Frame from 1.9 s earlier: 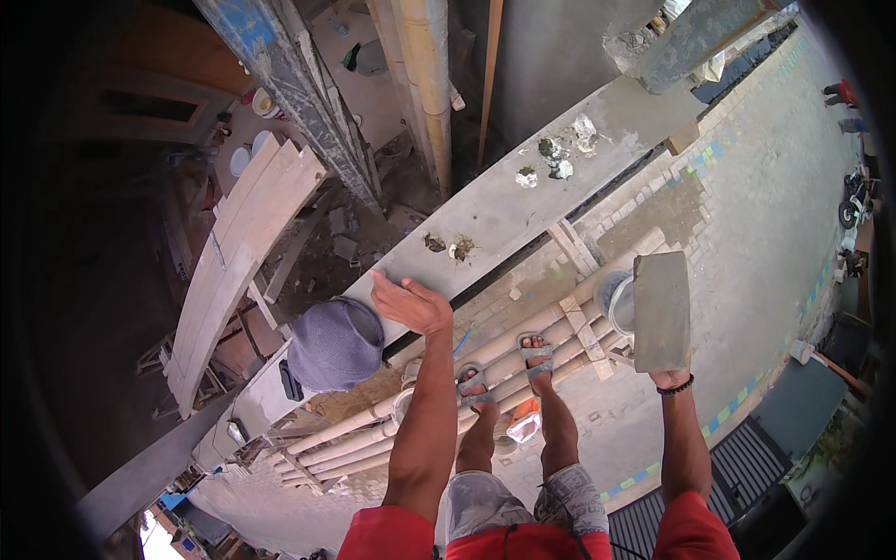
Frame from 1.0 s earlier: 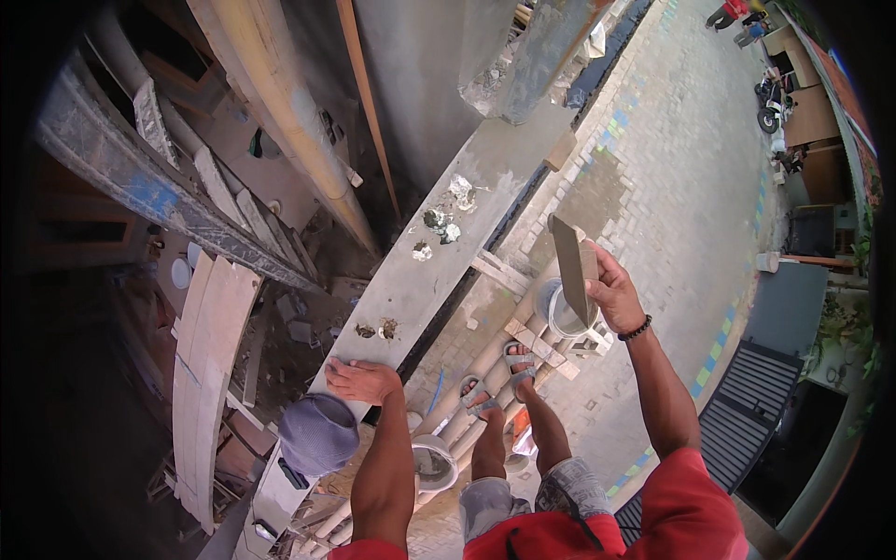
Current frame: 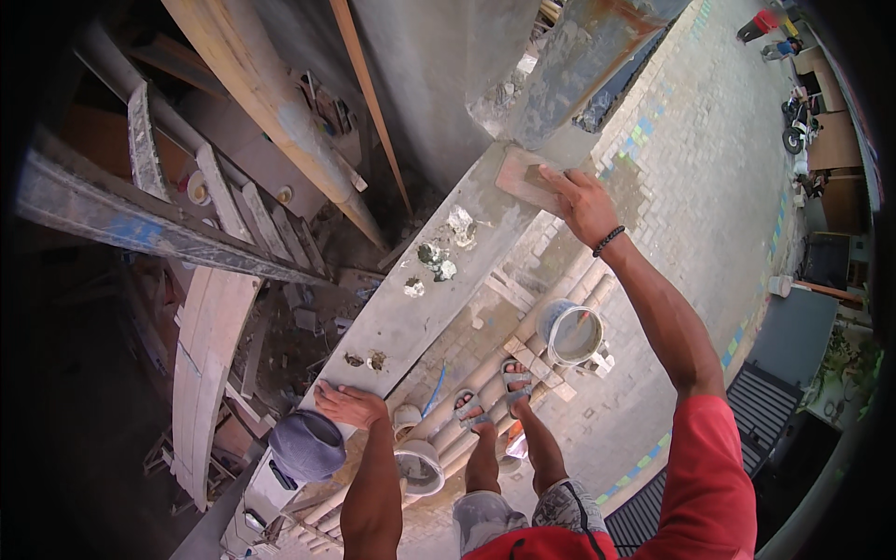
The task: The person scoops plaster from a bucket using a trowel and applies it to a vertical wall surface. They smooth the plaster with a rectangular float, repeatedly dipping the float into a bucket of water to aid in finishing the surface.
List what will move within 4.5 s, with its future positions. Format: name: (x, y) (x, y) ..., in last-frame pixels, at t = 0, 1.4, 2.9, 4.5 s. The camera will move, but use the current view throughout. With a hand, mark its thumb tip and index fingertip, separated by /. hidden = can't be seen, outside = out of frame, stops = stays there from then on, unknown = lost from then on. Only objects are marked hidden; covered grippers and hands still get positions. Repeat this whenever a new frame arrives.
rectangular plastering float: (535, 182) (588, 189) (497, 219) (538, 225)
right hand: (565, 198)/(546, 170) (613, 202)/(598, 175) (528, 229)/(508, 199) (561, 241)/(553, 210)

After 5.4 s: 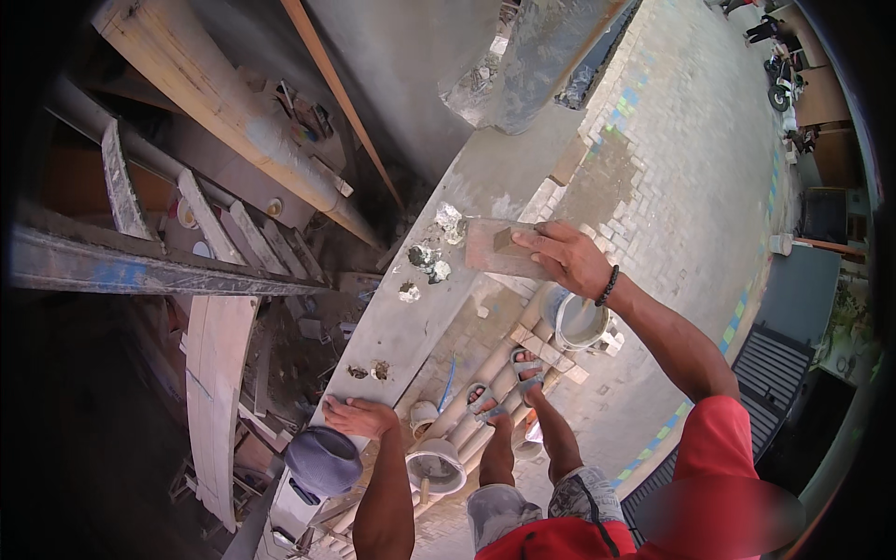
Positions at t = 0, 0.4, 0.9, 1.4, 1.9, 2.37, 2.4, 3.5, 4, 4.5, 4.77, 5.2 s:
rectangular plastering float: (510, 249) (576, 144) (587, 146) (568, 170) (506, 190) (473, 123) (470, 122) (508, 177) (500, 171) (476, 134) (474, 115) (446, 129)
right hand: (546, 247)/(525, 223) (598, 161)/(593, 129) (608, 166)/(608, 134) (585, 193)/(579, 158) (537, 205)/(522, 171) (469, 107)/(459, 102) (467, 105)/(458, 101) (537, 185)/(519, 154) (523, 186)/(503, 156) (476, 107)/(459, 101) (462, 100)/(459, 99) (440, 125)/(431, 121)

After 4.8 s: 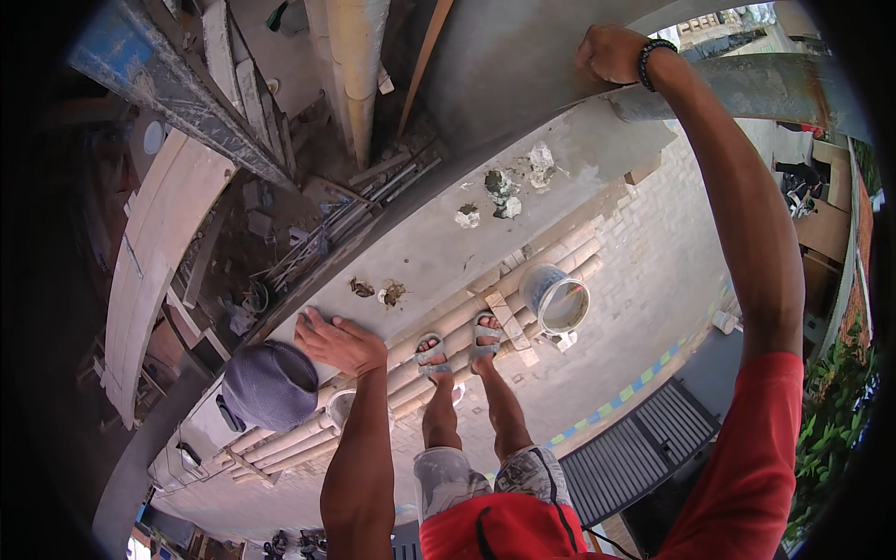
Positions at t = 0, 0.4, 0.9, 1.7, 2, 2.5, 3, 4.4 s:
rectangular plastering float: (596, 84) (570, 80) (587, 81) (599, 175) (597, 181) (607, 94) (595, 85) (618, 178)
right hand: (597, 65)/(588, 62) (570, 73)/(556, 65) (605, 83)/(591, 54) (624, 185)/(620, 151) (626, 186)/(619, 150) (622, 80)/(608, 64) (606, 64)/(589, 58) (634, 180)/(632, 149)

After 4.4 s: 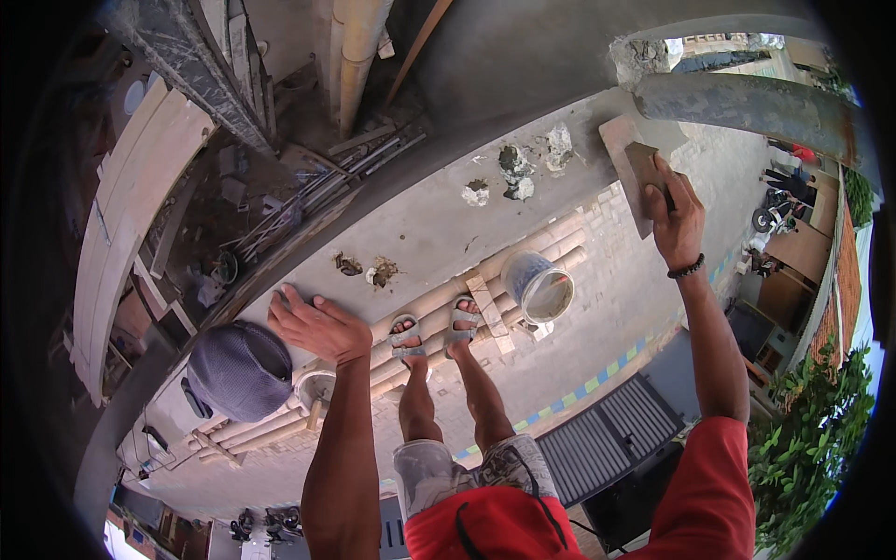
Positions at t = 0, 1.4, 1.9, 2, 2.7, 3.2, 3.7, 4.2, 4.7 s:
rectangular plastering float: (634, 172) (629, 71) (614, 62) (618, 75) (620, 138) (632, 155) (638, 142) (638, 164) (678, 188)
right hand: (650, 177)/(653, 145) (634, 58)/(620, 44) (612, 45)/(600, 43) (616, 57)/(604, 54) (639, 158)/(640, 126) (653, 178)/(653, 148) (658, 162)/(658, 133) (662, 194)/(664, 164) (685, 210)/(698, 185)

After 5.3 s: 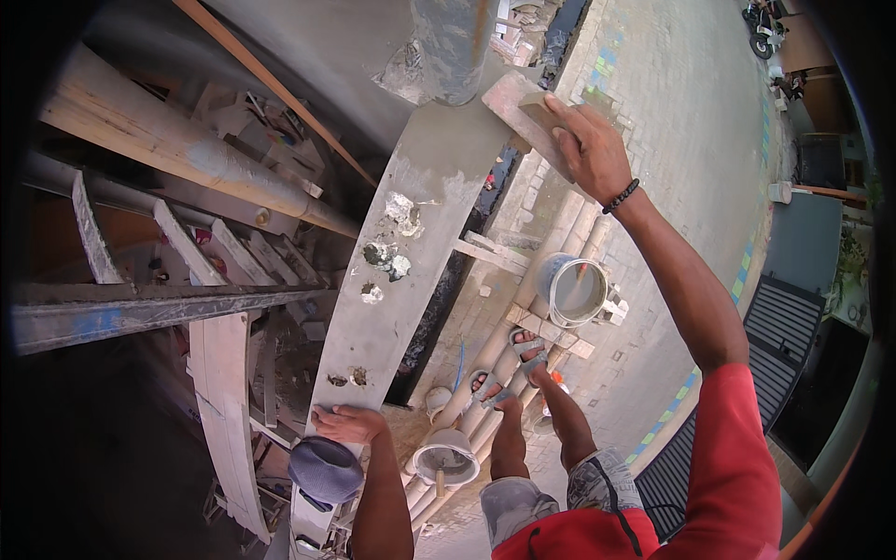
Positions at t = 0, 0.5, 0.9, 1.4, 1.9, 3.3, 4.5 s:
rectangular plastering float: (536, 123) (565, 156) (533, 148) (557, 167) (519, 131) (540, 124) (471, 172)
right hand: (555, 140)/(539, 109) (576, 168)/(580, 150) (546, 150)/(549, 137) (571, 186)/(580, 156) (545, 147)/(526, 116) (572, 141)/(557, 107) (506, 187)/(484, 157)

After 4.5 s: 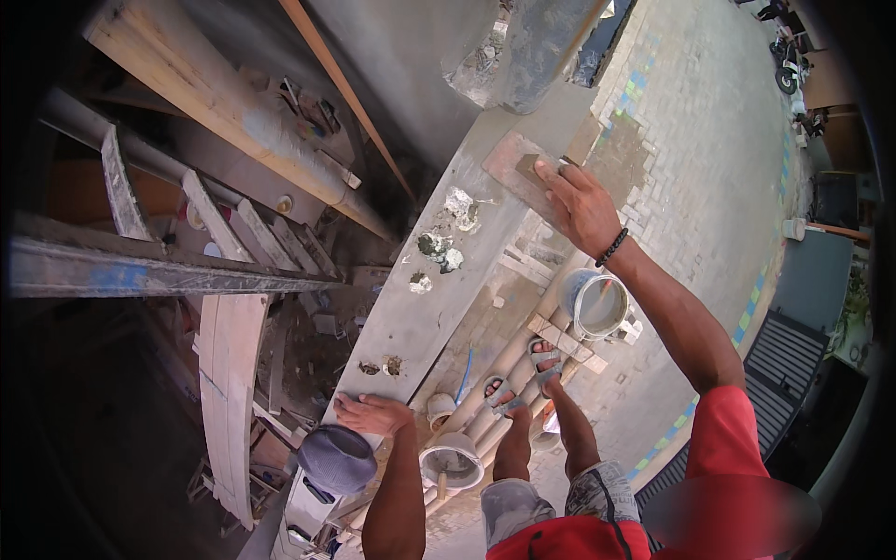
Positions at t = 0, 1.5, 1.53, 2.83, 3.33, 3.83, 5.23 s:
rectangular plastering float: (529, 176) (501, 171) (487, 197) (486, 192) (467, 92) (442, 122) (605, 161)
right hand: (560, 194)/(544, 164) (538, 177)/(516, 150) (535, 182)/(513, 157) (525, 182)/(500, 160) (451, 74)/(463, 70) (433, 113)/(433, 116) (633, 178)/(628, 145)

